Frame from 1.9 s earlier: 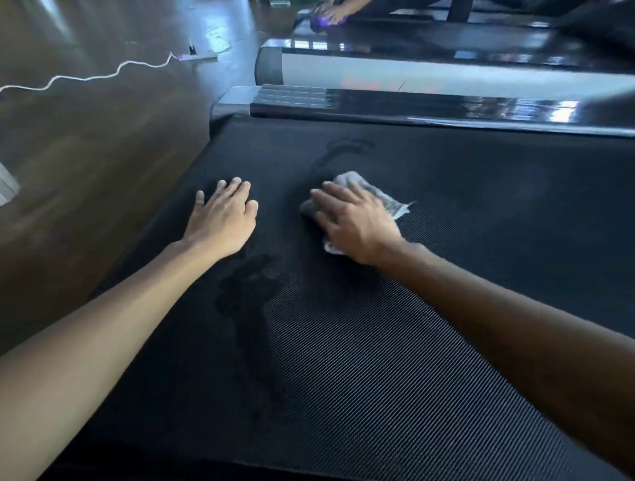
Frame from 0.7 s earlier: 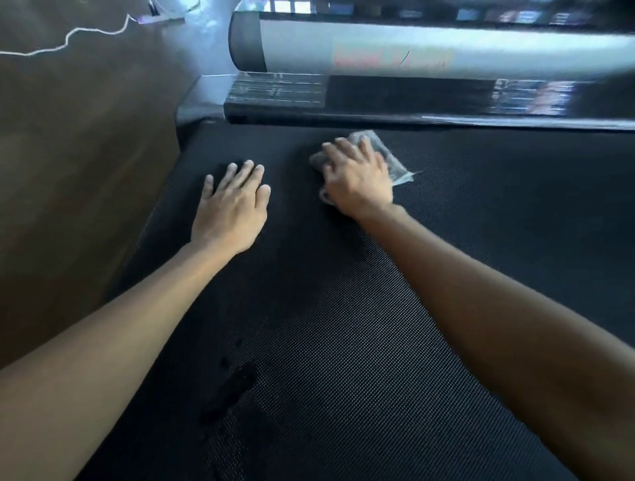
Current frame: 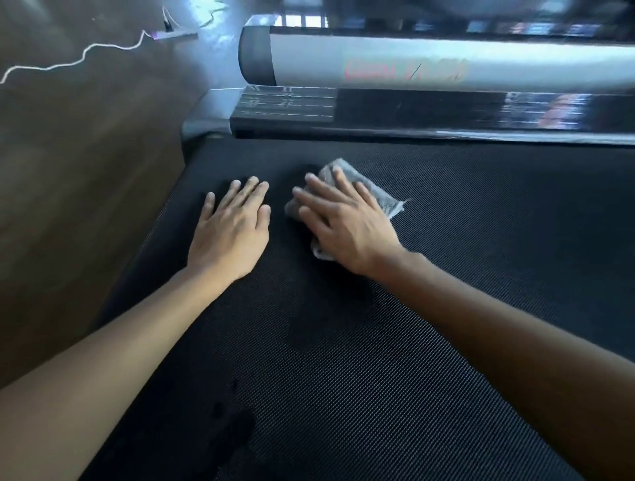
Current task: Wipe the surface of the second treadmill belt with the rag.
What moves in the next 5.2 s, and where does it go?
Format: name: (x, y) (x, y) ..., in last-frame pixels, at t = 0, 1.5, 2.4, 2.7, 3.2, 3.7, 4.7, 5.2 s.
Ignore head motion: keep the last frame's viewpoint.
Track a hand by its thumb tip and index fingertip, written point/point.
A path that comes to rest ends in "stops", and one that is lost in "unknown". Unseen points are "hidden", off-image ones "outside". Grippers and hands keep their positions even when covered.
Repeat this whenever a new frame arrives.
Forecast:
gray cleaning rag: (344, 203) (444, 175) (385, 215) (391, 166) (398, 169) (430, 166) (330, 165) (303, 184)
left hand: (265, 204)/(263, 177) (269, 205)/(261, 176) (269, 206)/(261, 176) (268, 205)/(262, 176) (268, 205)/(260, 177) (268, 205)/(259, 176) (362, 172)/(336, 151) (317, 191)/(314, 170)
right hand: (304, 208)/(295, 184) (404, 164)/(401, 146) (361, 231)/(341, 210) (354, 161)/(355, 147) (360, 161)/(368, 143) (395, 161)/(398, 144) (388, 190)/(388, 175) (386, 208)/(385, 188)

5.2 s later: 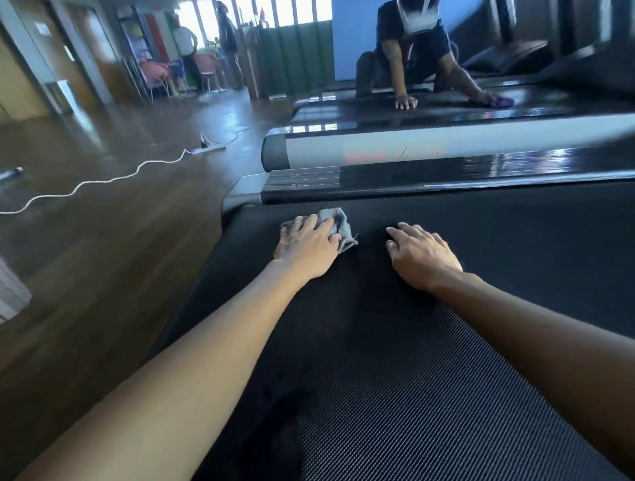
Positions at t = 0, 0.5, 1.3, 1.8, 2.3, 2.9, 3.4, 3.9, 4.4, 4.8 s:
gray cleaning rag: (322, 228) (340, 220) (265, 221) (278, 253) (313, 311) (253, 252) (235, 263) (228, 283) (223, 285) (253, 408)
left hand: (334, 232)/(330, 219) (362, 221)/(358, 206) (274, 218)/(267, 211) (281, 251)/(278, 233) (315, 321)/(332, 284) (278, 247)/(268, 234) (260, 259)/(249, 245) (251, 279)/(244, 264) (238, 287)/(233, 266) (251, 436)/(265, 370)
right hand: (392, 238)/(389, 226) (382, 234)/(379, 221) (380, 236)/(380, 222) (378, 272)/(377, 249) (386, 285)/(384, 259) (386, 283)/(384, 259) (388, 286)/(386, 261) (402, 330)/(393, 295) (403, 329)/(393, 294) (402, 348)/(393, 309)

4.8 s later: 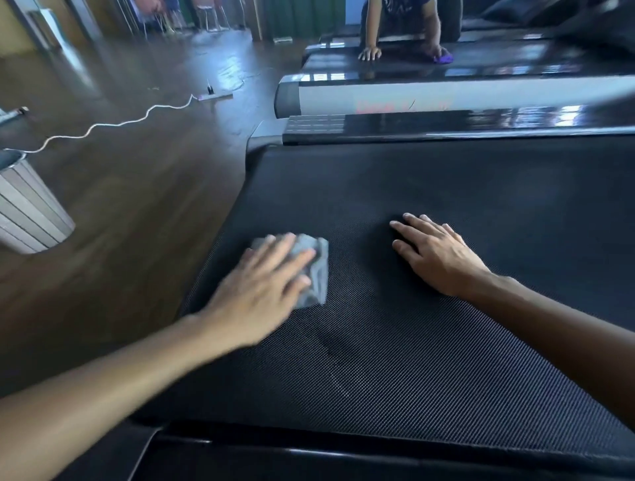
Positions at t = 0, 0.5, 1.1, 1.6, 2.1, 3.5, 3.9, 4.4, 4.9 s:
gray cleaning rag: (296, 269) (318, 294) (313, 292) (339, 344) (341, 328) (295, 306) (209, 280) (212, 303) (244, 331)
left hand: (299, 277)/(301, 252) (327, 311)/(336, 267) (318, 304)/(325, 272) (347, 376)/(364, 323) (350, 352)/(357, 304) (316, 318)/(314, 281) (208, 286)/(201, 258) (212, 312)/(206, 274) (253, 346)/(262, 296)
right hand: (396, 241)/(392, 219) (395, 256)/(392, 230) (396, 259)/(393, 233) (379, 253)/(375, 229) (399, 301)/(388, 267) (377, 277)/(369, 244) (356, 281)/(348, 250) stops

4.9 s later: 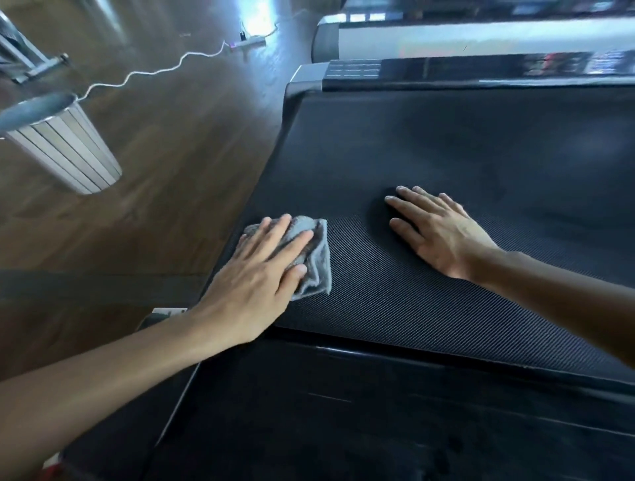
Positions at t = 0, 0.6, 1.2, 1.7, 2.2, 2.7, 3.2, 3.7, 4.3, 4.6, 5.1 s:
gray cleaning rag: (292, 255) (335, 204) (424, 263) (477, 231) (556, 222) (521, 210) (429, 200) (363, 230) (405, 224) (353, 210) (404, 174)
left hand: (300, 266)/(306, 227) (348, 209)/(347, 188) (382, 210)/(386, 191) (361, 229)/(363, 198) (360, 229)/(362, 198) (358, 227)/(360, 197) (302, 201)/(303, 179) (282, 188)/(282, 168) (276, 187)/(281, 167) (276, 189)/(281, 169) (316, 175)/(320, 155)
right hand: (394, 221)/(389, 193) (407, 217)/(399, 194) (437, 240)/(424, 213) (454, 252)/(453, 217) (525, 221)/(524, 199) (482, 201)/(484, 185) (403, 202)/(400, 182) (348, 236)/(334, 210) (392, 231)/(376, 205) (321, 221)/(313, 196) (373, 180)/(370, 163)

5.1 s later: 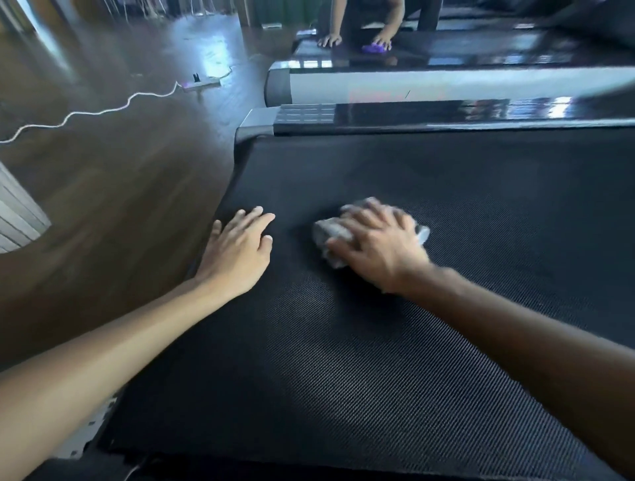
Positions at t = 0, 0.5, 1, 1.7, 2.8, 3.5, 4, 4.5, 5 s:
gray cleaning rag: (362, 230) (403, 165) (405, 165) (384, 151) (391, 348) (368, 315) (360, 296) (354, 271) (345, 193)
left hand: (266, 233)/(270, 210) (299, 180)/(296, 166) (299, 180)/(295, 166) (299, 180)/(295, 167) (304, 263)/(300, 232) (304, 263)/(300, 232) (304, 264)/(300, 232) (303, 257)/(300, 229) (279, 211)/(281, 193)
right hand: (329, 241)/(325, 218) (377, 157)/(384, 159) (383, 163)/(391, 159) (357, 142)/(361, 146) (403, 405)/(355, 296) (357, 367)/(336, 289) (354, 324)/(332, 283) (346, 296)/(332, 260) (336, 206)/(330, 183)

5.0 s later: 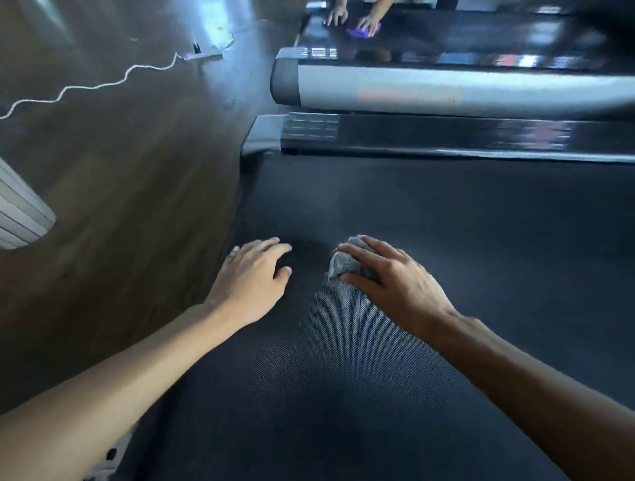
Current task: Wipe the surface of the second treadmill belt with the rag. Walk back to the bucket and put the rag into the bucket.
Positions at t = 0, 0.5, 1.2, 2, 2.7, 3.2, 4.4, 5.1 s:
gray cleaning rag: (352, 258) (345, 217) hidden hidden hidden hidden hidden hidden
left hand: (287, 263)/(289, 240) (268, 238)/(268, 219) unknown
right hand: (343, 274)/(338, 242) (337, 228)/(331, 200) unknown

